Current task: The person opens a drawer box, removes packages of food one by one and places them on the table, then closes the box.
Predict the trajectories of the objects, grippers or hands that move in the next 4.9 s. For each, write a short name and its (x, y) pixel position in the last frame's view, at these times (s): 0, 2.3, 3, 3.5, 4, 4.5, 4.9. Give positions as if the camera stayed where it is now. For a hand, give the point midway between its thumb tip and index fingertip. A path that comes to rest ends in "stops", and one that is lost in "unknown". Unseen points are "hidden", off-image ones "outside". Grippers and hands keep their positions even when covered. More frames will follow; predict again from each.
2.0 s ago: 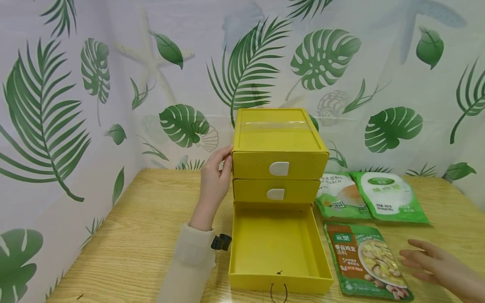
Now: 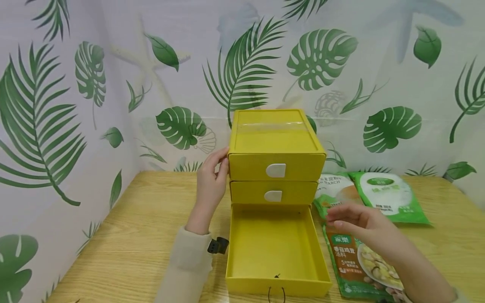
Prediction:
yellow drawer with black loop handle: (276, 250) (276, 250) (276, 245) (274, 239) (274, 235) (273, 229) (272, 227)
right hand: (331, 212) (281, 301) (283, 288) (279, 275) (278, 263) (274, 250) (273, 244)

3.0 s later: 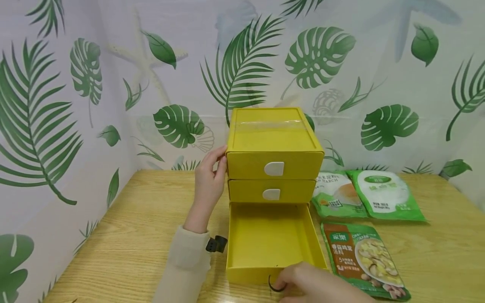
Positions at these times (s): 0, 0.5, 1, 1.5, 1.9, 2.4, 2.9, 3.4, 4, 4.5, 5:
yellow drawer with black loop handle: (274, 243) (273, 238) (273, 233) (271, 228) (270, 225) (269, 222) (269, 220) (269, 217) (268, 215) stops
right hand: (281, 285) (277, 273) (276, 261) (273, 248) (272, 242) (270, 235) (270, 230) (270, 224) (270, 221) (273, 218) unknown

